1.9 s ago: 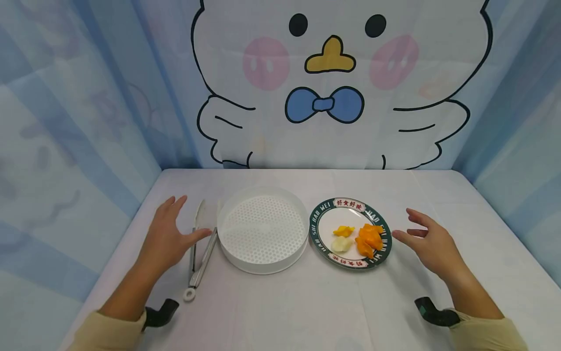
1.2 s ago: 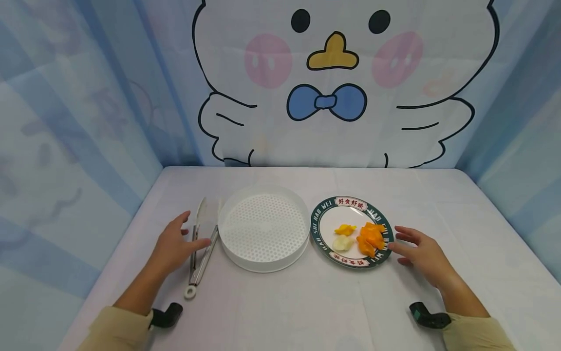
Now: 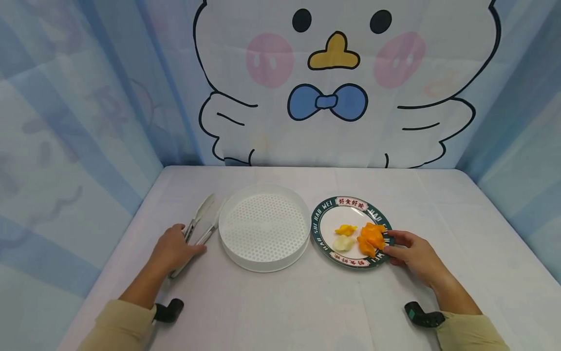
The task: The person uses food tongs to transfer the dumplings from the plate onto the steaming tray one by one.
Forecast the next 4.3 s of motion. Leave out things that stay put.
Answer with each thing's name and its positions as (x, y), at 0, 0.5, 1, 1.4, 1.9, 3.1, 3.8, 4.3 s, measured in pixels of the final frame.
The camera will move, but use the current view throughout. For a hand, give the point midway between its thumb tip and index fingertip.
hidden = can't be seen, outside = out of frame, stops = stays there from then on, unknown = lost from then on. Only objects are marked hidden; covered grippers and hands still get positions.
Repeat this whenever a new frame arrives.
metal food tongs with white tips: (196, 234) (191, 226) (191, 218) (208, 214) (244, 216) (301, 225) (308, 224) (302, 219)
yellow dumpling: (346, 230) (346, 230) (346, 230) (346, 230) (346, 230) (346, 230) (347, 226) (342, 217)
left hand: (197, 237) (189, 230) (194, 217) (210, 214) (248, 218) (304, 227) (310, 228) (305, 223)

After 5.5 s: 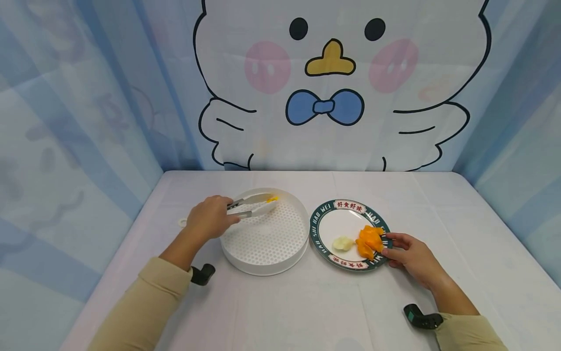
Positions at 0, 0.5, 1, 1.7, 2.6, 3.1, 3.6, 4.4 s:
metal food tongs with white tips: (234, 210) (231, 210) (253, 212) (301, 237) (305, 239) (281, 225) (249, 213) (244, 210)
cream white dumpling: (343, 244) (343, 244) (343, 244) (343, 244) (342, 241) (325, 219) (291, 202) (278, 202)
left hand: (238, 211) (235, 210) (258, 212) (303, 240) (307, 243) (286, 228) (255, 214) (247, 213)

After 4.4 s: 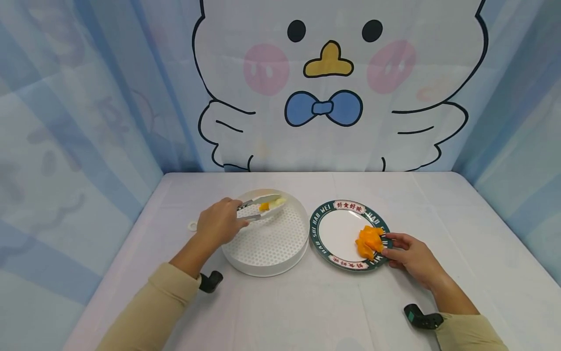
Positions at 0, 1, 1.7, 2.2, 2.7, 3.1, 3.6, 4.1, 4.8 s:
metal food tongs with white tips: (244, 212) (263, 214) (310, 235) (317, 241) (314, 241) (318, 245) (295, 232) (250, 216) (248, 217)
orange dumpling: (364, 250) (364, 250) (364, 250) (364, 250) (362, 247) (362, 248) (346, 229) (299, 203) (288, 206)
left hand: (247, 215) (269, 215) (313, 237) (318, 242) (316, 242) (319, 244) (299, 234) (257, 217) (252, 219)

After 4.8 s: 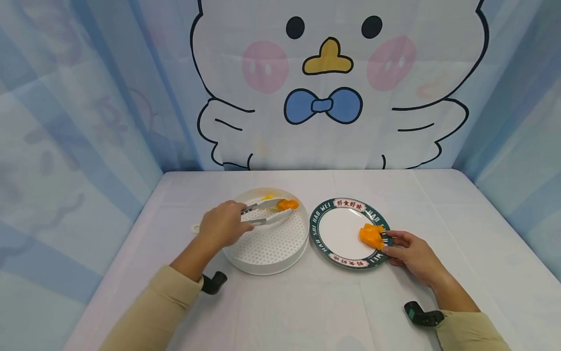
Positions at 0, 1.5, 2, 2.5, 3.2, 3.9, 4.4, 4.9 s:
metal food tongs with white tips: (248, 215) (314, 229) (319, 236) (322, 235) (317, 235) (267, 209) (240, 211) (241, 220)
orange dumpling: (373, 240) (373, 240) (373, 240) (376, 240) (371, 238) (325, 201) (297, 205) (294, 216)
left hand: (252, 218) (318, 230) (320, 238) (323, 236) (320, 236) (272, 210) (244, 212) (245, 221)

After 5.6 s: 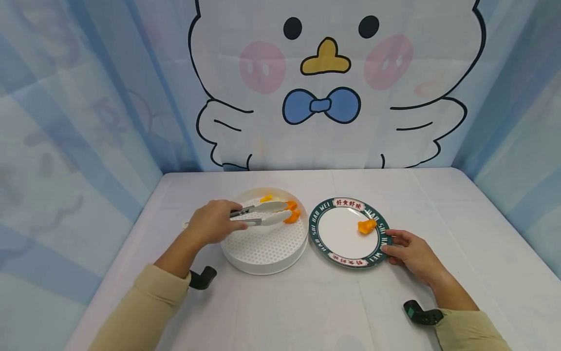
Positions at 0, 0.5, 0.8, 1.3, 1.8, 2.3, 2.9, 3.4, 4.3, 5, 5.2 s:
metal food tongs with white tips: (243, 216) (272, 213) (295, 216) (316, 223) (326, 224) (331, 226) (299, 209) (263, 209) (253, 224) (250, 225) (248, 224)
orange dumpling: (366, 227) (366, 227) (366, 227) (366, 227) (366, 227) (368, 224) (343, 202) (307, 196) (297, 216) (294, 230) (294, 230)
left hand: (246, 217) (277, 214) (299, 218) (318, 223) (328, 225) (331, 229) (301, 212) (266, 211) (255, 227) stops

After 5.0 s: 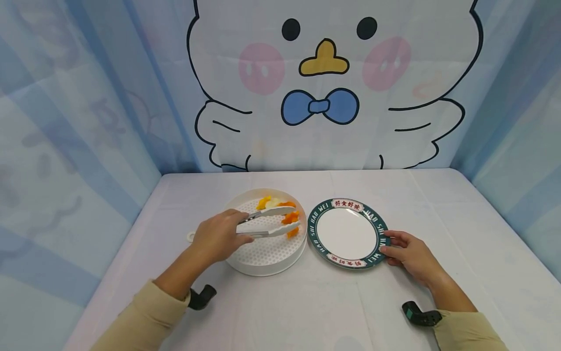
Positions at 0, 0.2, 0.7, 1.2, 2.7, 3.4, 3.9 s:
metal food tongs with white tips: (249, 226) (246, 225) (250, 229) (263, 239) (301, 270) (301, 275) (303, 276)
left hand: (253, 228) (251, 227) (251, 228) (266, 239) (300, 273) (302, 280) (302, 285)

